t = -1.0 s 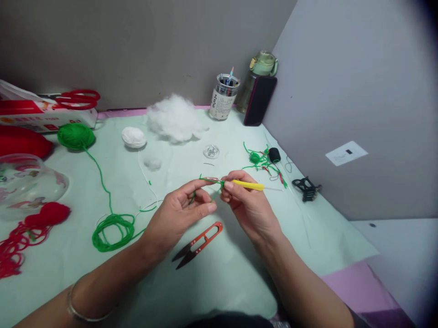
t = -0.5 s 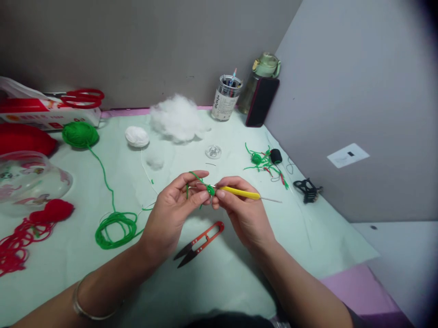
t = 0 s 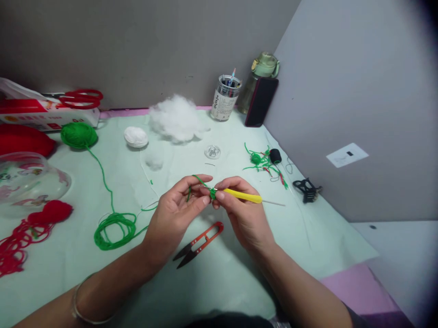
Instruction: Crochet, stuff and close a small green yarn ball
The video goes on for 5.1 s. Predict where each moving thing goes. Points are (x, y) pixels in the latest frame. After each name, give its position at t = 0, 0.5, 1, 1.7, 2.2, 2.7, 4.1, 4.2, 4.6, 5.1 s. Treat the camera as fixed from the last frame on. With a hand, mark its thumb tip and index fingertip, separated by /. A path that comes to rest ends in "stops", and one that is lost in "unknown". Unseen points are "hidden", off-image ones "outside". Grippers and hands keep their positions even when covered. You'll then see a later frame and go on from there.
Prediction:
yellow-handled crochet hook: (244, 196) (246, 203) (247, 184) (250, 188) (266, 214) (307, 216) outside outside outside outside
small green crochet piece: (213, 194) (209, 192) (215, 193) (214, 195) (210, 195) (217, 204) (294, 327) outside outside outside
left hand: (211, 194)/(212, 180) (210, 189)/(209, 175) (213, 191)/(213, 174) (213, 193)/(215, 178) (210, 193)/(212, 179) (220, 203)/(223, 185) outside/(281, 267) outside/(282, 274) outside/(262, 295) outside/(259, 279)
right hand: (214, 193)/(220, 189) (216, 195)/(218, 187) (232, 184)/(227, 182) (232, 188)/(226, 183) (230, 204)/(217, 200) (265, 205)/(251, 207) (284, 322)/outside (291, 327)/outside outside outside

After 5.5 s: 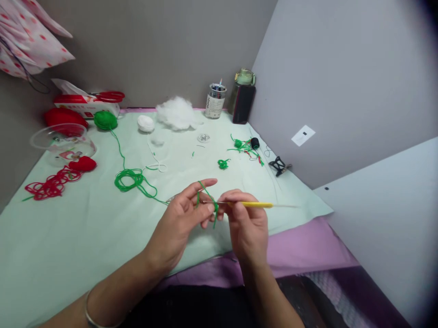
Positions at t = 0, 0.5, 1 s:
yellow-handled crochet hook: (253, 205) (262, 214) (230, 249)
right hand: (235, 201)/(226, 200) (236, 209)/(226, 204) (217, 217)/(205, 207)

